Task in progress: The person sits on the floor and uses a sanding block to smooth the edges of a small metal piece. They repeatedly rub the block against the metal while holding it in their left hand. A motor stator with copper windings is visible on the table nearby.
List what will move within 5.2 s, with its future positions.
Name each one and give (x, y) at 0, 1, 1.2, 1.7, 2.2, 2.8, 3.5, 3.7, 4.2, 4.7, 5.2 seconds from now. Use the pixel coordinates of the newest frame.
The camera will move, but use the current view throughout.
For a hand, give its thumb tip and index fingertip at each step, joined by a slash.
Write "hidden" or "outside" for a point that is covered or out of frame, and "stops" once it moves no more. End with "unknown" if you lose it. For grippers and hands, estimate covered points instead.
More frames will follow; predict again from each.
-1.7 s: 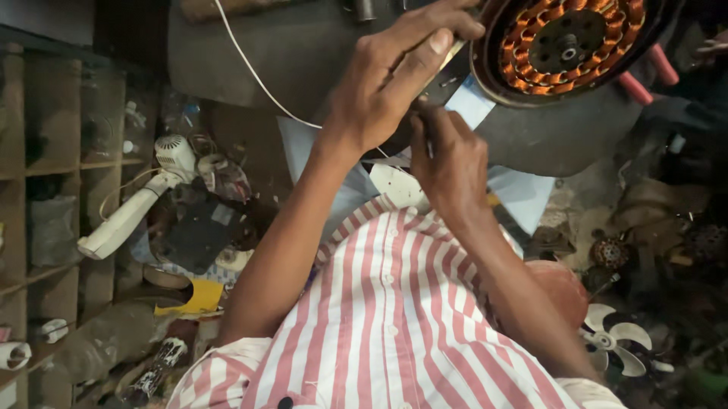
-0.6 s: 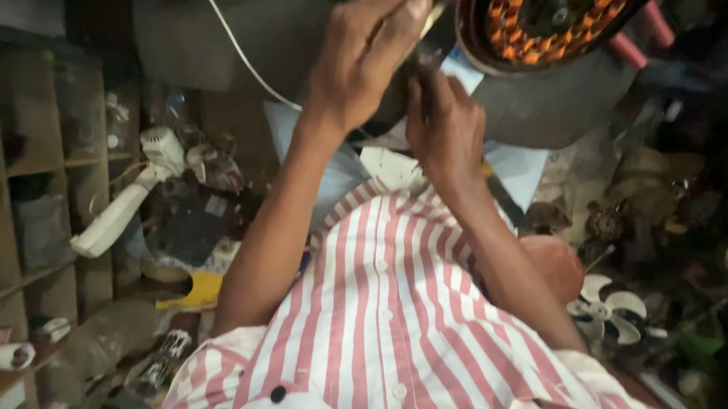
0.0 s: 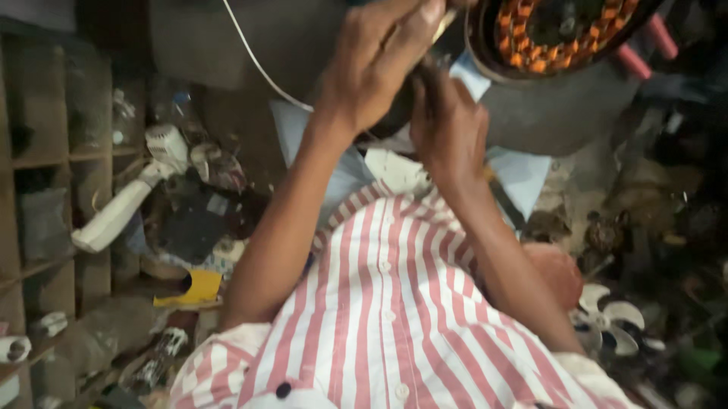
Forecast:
round metal rotor ring: (432, 41) (434, 48) (434, 47) (436, 43) (429, 31) (429, 37) (432, 51) (425, 52) (423, 73) (412, 70) (427, 65)
small dark sanding block: (425, 68) (428, 73) (423, 81) (425, 77) (416, 68) (427, 65) (429, 80) (428, 84) (427, 98) (436, 111) (449, 20)
left hand: (427, 19)/(445, 16) (434, 13)/(464, 0) outside (432, 12)/outside (424, 7)/outside (427, 19)/(458, 1) (428, 15)/(458, 1) (433, 38)/(459, 9) (424, 41)/(455, 24) (411, 38)/(446, 21) (409, 41)/outside
right hand: (421, 87)/(425, 68) (420, 86)/(426, 65) (420, 86)/(424, 68) (421, 85)/(423, 71) (421, 85)/(426, 64) (423, 83)/(426, 58) (421, 87)/(426, 66) (424, 85)/(428, 72) (426, 106)/(428, 84) (432, 121)/(440, 101) (425, 31)/outside

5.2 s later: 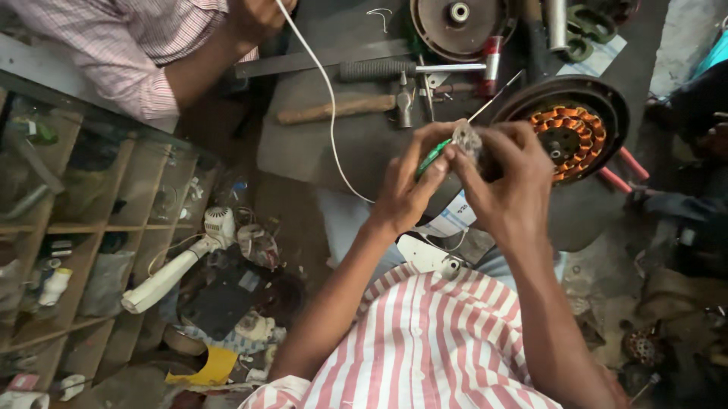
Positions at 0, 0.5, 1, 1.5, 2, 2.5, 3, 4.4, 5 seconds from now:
round metal rotor ring: (455, 170) (438, 178) (439, 183) (439, 186) (439, 192) (433, 198) (435, 181) (445, 144) (443, 165)
small dark sanding block: (470, 145) (498, 178) (498, 186) (495, 190) (495, 198) (480, 190) (473, 186) (459, 194) (439, 188)
green-handled screwdriver: (462, 128) (462, 128) (440, 141) (439, 127) (429, 88) (424, 82) stops
left hand: (443, 155)/(449, 124) (409, 151)/(402, 122) (419, 169)/(408, 141) (411, 148)/(401, 138) (389, 105)/(384, 88) (427, 126)/(418, 116) (446, 155)/(449, 144) (449, 146)/(468, 120) (452, 142)/(467, 131)
right hand: (454, 150)/(475, 128) (470, 166)/(485, 152) (473, 173)/(485, 160) (470, 178)/(484, 164) (470, 184)/(484, 169) (458, 182)/(471, 161) (438, 180)/(463, 159) (457, 199)/(472, 189) (431, 194)/(429, 178)

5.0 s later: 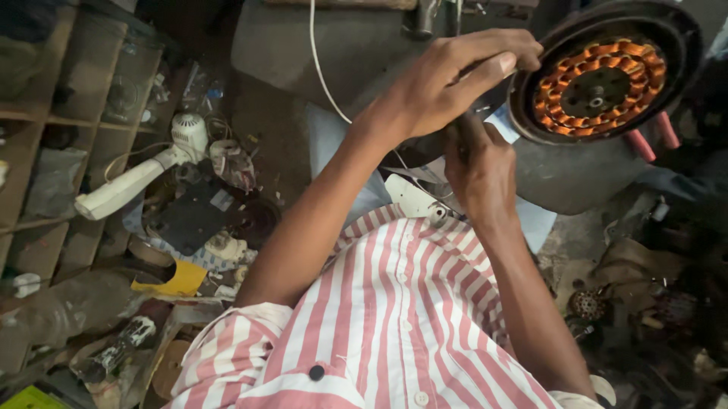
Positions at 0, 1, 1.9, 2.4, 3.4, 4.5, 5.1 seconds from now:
round metal rotor ring: (483, 91) (515, 71) (505, 86) (504, 88) (512, 90) (505, 100) (509, 92)
left hand: (506, 59)/(524, 49) (517, 54)/(535, 64) (520, 63)/(544, 69) (514, 62)/(538, 70) (514, 77)/(531, 83) (534, 81)/(562, 69) (544, 87)/(557, 72)
right hand: (455, 129)/(457, 108) (474, 137)/(478, 106) (465, 145)/(475, 106) (466, 149)/(476, 109) (484, 140)/(494, 105) (472, 163)/(485, 132) (466, 157)/(484, 124)

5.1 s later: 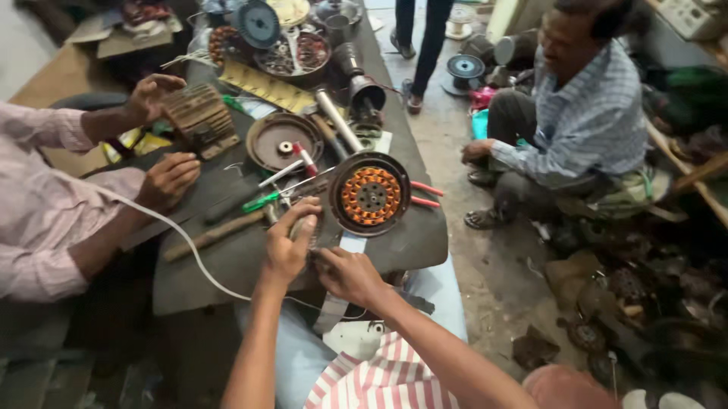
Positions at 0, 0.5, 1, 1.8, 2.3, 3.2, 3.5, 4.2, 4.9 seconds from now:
right hand: (324, 276)/(319, 253) (321, 270)/(317, 251) (320, 266)/(317, 247) (319, 263)/(315, 248) (318, 256)/(317, 247) (324, 257)/(318, 242) stops

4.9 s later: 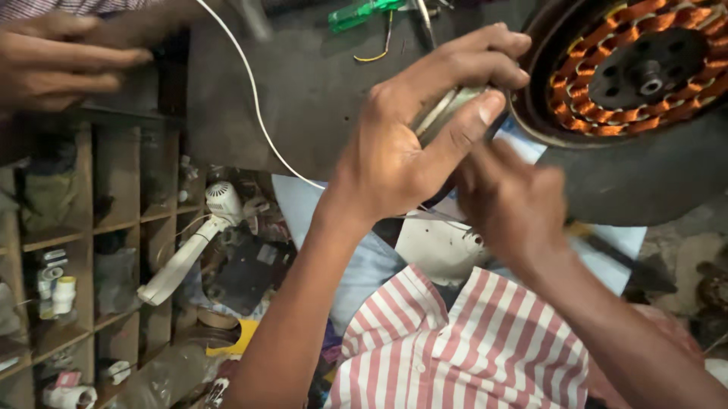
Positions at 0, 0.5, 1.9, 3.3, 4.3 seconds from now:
round metal rotor ring: (453, 111) (445, 111) (449, 81) (449, 82) (462, 66)
left hand: (492, 102)/(507, 86) (478, 105)/(496, 95) (485, 81)/(499, 67) (493, 68)/(507, 51) (499, 38)/(511, 17)
right hand: (461, 160)/(464, 148) (454, 161)/(453, 146) (457, 156)/(465, 145) (445, 150)/(459, 137) (441, 142)/(454, 121)

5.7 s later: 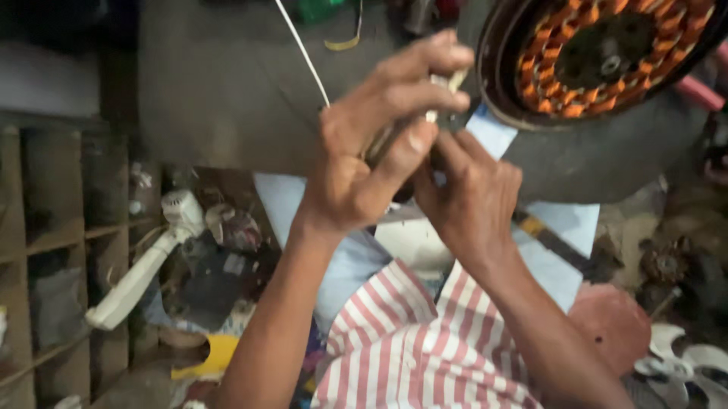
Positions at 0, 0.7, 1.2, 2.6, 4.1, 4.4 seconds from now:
round metal rotor ring: (419, 119) (414, 109) (408, 102) (408, 101) (418, 108) (418, 100)
left hand: (421, 129)/(445, 112) (422, 111)/(449, 93) (422, 120)/(445, 100) (424, 116)/(449, 95) (430, 119)/(457, 100) (426, 119)/(451, 98)
right hand: (414, 161)/(422, 149) (412, 161)/(419, 144) (412, 171)/(420, 160) (407, 167)/(417, 159) (417, 162)/(423, 143) (420, 161)/(424, 132)

